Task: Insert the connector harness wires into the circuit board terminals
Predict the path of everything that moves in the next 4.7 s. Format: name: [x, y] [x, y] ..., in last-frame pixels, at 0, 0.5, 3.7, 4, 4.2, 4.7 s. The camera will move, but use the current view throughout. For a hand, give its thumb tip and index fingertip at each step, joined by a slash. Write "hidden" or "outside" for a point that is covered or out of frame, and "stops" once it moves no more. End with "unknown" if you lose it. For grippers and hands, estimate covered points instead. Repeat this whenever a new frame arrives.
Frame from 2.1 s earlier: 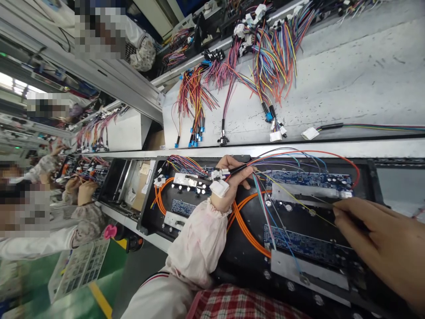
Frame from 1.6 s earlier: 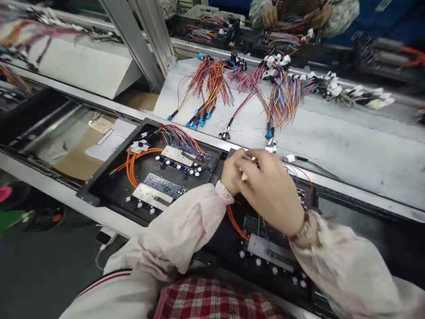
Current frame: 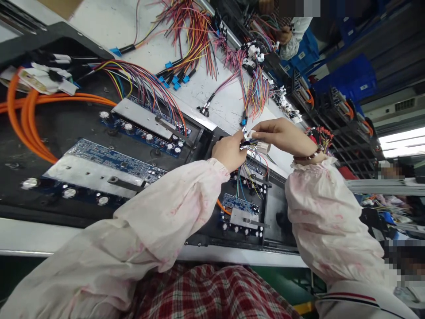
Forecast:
multicolored wire harness with white connectors: [250, 144] [252, 141] [244, 153] [236, 147] [235, 143] [237, 141]
left hand: [243, 148]/[243, 144] [246, 146]/[244, 146] [237, 150]/[241, 144] [233, 145]/[234, 137] [240, 145]/[235, 138] [246, 145]/[243, 140]
right hand: [250, 136]/[253, 142] [256, 130]/[252, 131] unknown

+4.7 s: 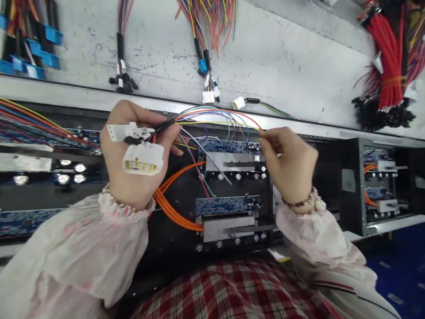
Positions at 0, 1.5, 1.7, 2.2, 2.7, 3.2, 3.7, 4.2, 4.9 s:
multicolored wire harness with white connectors: [166, 127] [174, 126] [171, 124] [175, 123] [174, 124] [167, 123] [167, 124] [168, 124] [161, 126]
right hand: [266, 146]/[261, 145] [242, 154]/[240, 155] [248, 147]/[243, 145] [242, 143]/[237, 142] [225, 152]/[224, 155] [221, 145]/[219, 145] [215, 159]/[218, 160] [219, 145]/[215, 144] [222, 148]/[219, 151]

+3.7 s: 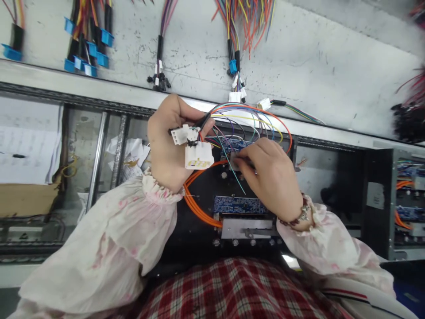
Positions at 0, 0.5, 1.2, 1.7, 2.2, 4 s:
multicolored wire harness with white connectors: [205, 122] [206, 122] [204, 124] [205, 122] [208, 124] [189, 116]
right hand: [241, 158]/[242, 160] [244, 145]/[240, 144] [250, 149]/[246, 151] [246, 146]/[242, 146] [240, 136]/[241, 125] [274, 162]/[263, 149]

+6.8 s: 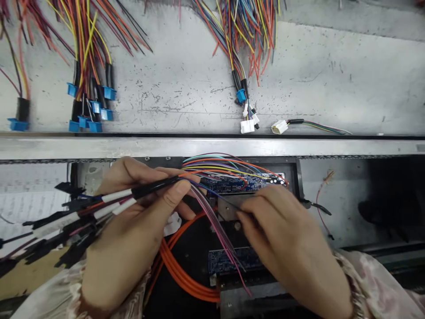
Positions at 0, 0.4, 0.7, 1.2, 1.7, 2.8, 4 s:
pink wire harness with black connectors: [156, 187] [161, 185] [161, 188] [160, 189] [164, 182] [166, 183] [171, 179]
right hand: [248, 212]/[248, 216] [266, 197]/[257, 192] [256, 189]/[251, 187] [254, 191]/[251, 189] [246, 209]/[247, 206] [246, 188]/[239, 188] [242, 188]/[236, 188]

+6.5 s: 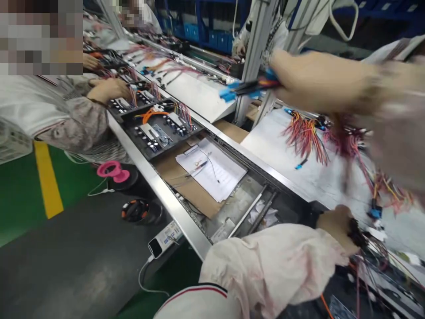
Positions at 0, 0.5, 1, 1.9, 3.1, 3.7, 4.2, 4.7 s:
pink wire harness with black connectors: hidden [359, 242] [345, 220] [343, 217] [348, 222] [344, 222] [339, 222] [324, 219]

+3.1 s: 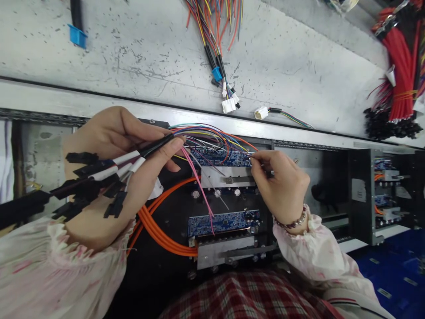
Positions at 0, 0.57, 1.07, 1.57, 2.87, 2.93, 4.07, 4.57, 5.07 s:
pink wire harness with black connectors: [156, 145] [158, 145] [162, 145] [165, 144] [158, 145] [157, 144] [160, 144] [159, 144] [161, 147]
right hand: [256, 161]/[252, 159] [255, 161]/[250, 160] [255, 161]/[250, 159] [254, 161]/[249, 159] [224, 160]/[217, 160] [224, 159]/[217, 160] [219, 165]/[215, 161] [247, 172]/[242, 169] [231, 163]/[225, 162]

